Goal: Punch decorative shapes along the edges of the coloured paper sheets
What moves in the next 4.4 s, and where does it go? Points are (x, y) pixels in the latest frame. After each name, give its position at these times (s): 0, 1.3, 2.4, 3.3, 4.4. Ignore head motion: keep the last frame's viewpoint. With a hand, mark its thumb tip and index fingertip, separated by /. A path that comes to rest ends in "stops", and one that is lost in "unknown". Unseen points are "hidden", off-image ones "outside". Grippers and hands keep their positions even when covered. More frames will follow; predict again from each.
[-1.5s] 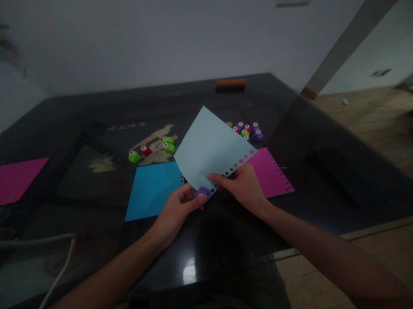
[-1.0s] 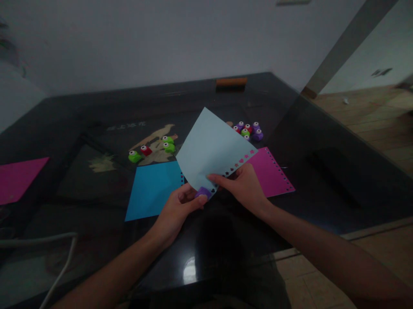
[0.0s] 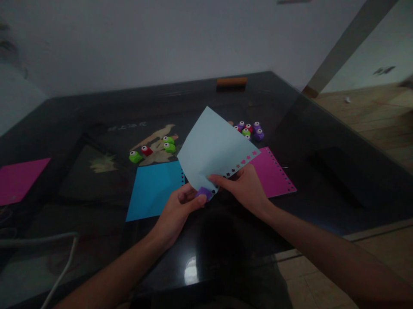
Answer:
purple craft punch: (205, 194) (201, 187) (202, 187) (201, 185) (198, 186)
left hand: (209, 195)/(210, 184) (205, 188)/(206, 181) (208, 190)/(203, 177) (207, 188)/(200, 172) (201, 189)/(193, 173)
right hand: (210, 177)/(213, 177) (208, 177)/(209, 171) (209, 173)/(212, 171) stops

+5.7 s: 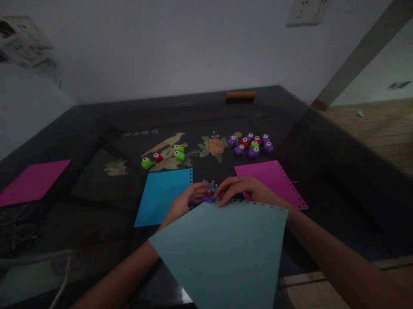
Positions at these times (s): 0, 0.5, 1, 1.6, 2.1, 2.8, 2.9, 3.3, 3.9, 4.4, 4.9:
light blue paper sheet: (226, 251) (225, 209) (226, 206) (221, 171) (214, 165) (220, 171) (220, 173) (222, 177) (228, 176) (250, 147) (317, 121)
purple craft punch: (208, 197) (208, 197) (208, 197) (210, 206) (209, 207) (220, 216) (221, 217) (220, 219) (219, 214) (213, 202) (211, 192)
left hand: (210, 210)/(208, 187) (213, 211)/(206, 183) (211, 211)/(210, 191) (212, 211)/(212, 198) (214, 210)/(207, 207) (219, 224)/(213, 219) (219, 225)/(214, 216) (217, 225)/(218, 208) (217, 221)/(216, 210) (219, 213)/(217, 196) (216, 200)/(216, 187)
right hand: (236, 217)/(221, 208) (230, 206)/(217, 201) (228, 202)/(220, 199) (223, 197)/(216, 191) (222, 190)/(223, 189) (228, 198)/(232, 196) (229, 199)/(233, 197) (230, 201)/(236, 205) (234, 196)/(238, 200) (249, 174)/(249, 177) (298, 151)/(290, 155)

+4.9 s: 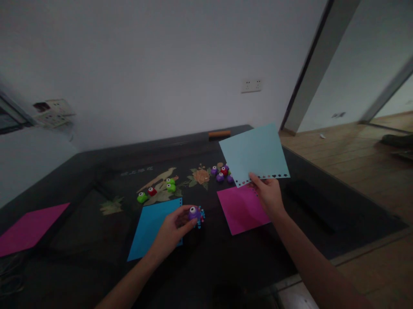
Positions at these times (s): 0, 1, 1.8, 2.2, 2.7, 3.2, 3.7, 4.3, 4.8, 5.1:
light blue paper sheet: (256, 154) (275, 156) (253, 167) (236, 185) (241, 197) (241, 180) (246, 197) (247, 203) stops
purple craft punch: (194, 214) (220, 164) stops
left hand: (198, 219)/(198, 209) (222, 163)/(221, 160) (222, 170)/(225, 173) (213, 182)/(214, 181) (217, 190)/(219, 189) (226, 193)/(223, 187) (229, 199)/(224, 185) (231, 216)/(235, 209) (235, 227)/(235, 207) (234, 228)/(233, 207)
right hand: (249, 174)/(248, 177) (276, 170)/(275, 174) (258, 179)/(255, 180) (253, 184)/(251, 181) (253, 188)/(253, 182) (260, 181)/(257, 177) (256, 187)/(256, 181) (254, 192)/(254, 186) stops

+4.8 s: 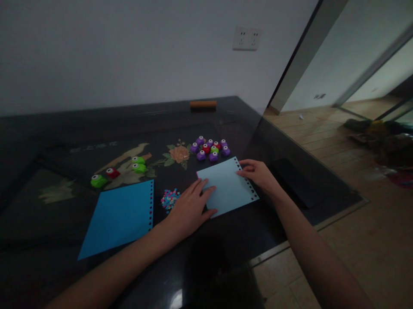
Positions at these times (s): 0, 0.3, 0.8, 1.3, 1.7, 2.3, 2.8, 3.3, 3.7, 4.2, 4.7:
left hand: (214, 210)/(215, 189) (212, 212)/(213, 189) (203, 183)/(199, 166) (197, 179)/(192, 164) (200, 182)/(199, 166) (222, 214)/(231, 203) (222, 213)/(230, 203) (222, 213)/(230, 204) (222, 213)/(230, 204) (224, 215)/(231, 202) (117, 189)/(128, 182)
right hand: (237, 173)/(237, 165) (236, 173)/(236, 166) (243, 166)/(241, 163) (241, 168)/(238, 164) (242, 167)/(238, 164) (227, 162)/(226, 160) (228, 164)/(227, 163) (229, 164)/(228, 164) (230, 164)/(227, 163) (229, 162)/(228, 162) (226, 156)/(227, 157)

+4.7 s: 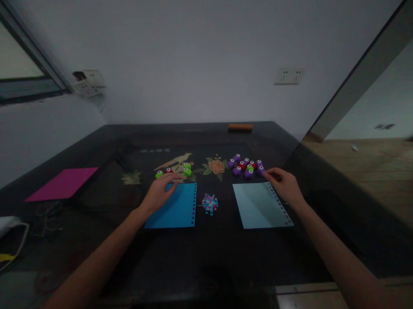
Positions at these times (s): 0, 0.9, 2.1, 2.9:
bright blue paper sheet: (173, 206) (173, 205) (175, 203) (186, 186)
left hand: (178, 183)/(184, 180) (172, 198)/(172, 182) (171, 195)/(170, 182) (176, 193)/(182, 193)
right hand: (264, 175)/(264, 176) (191, 196)/(195, 182) (191, 185)/(193, 188) (202, 168)/(206, 172)

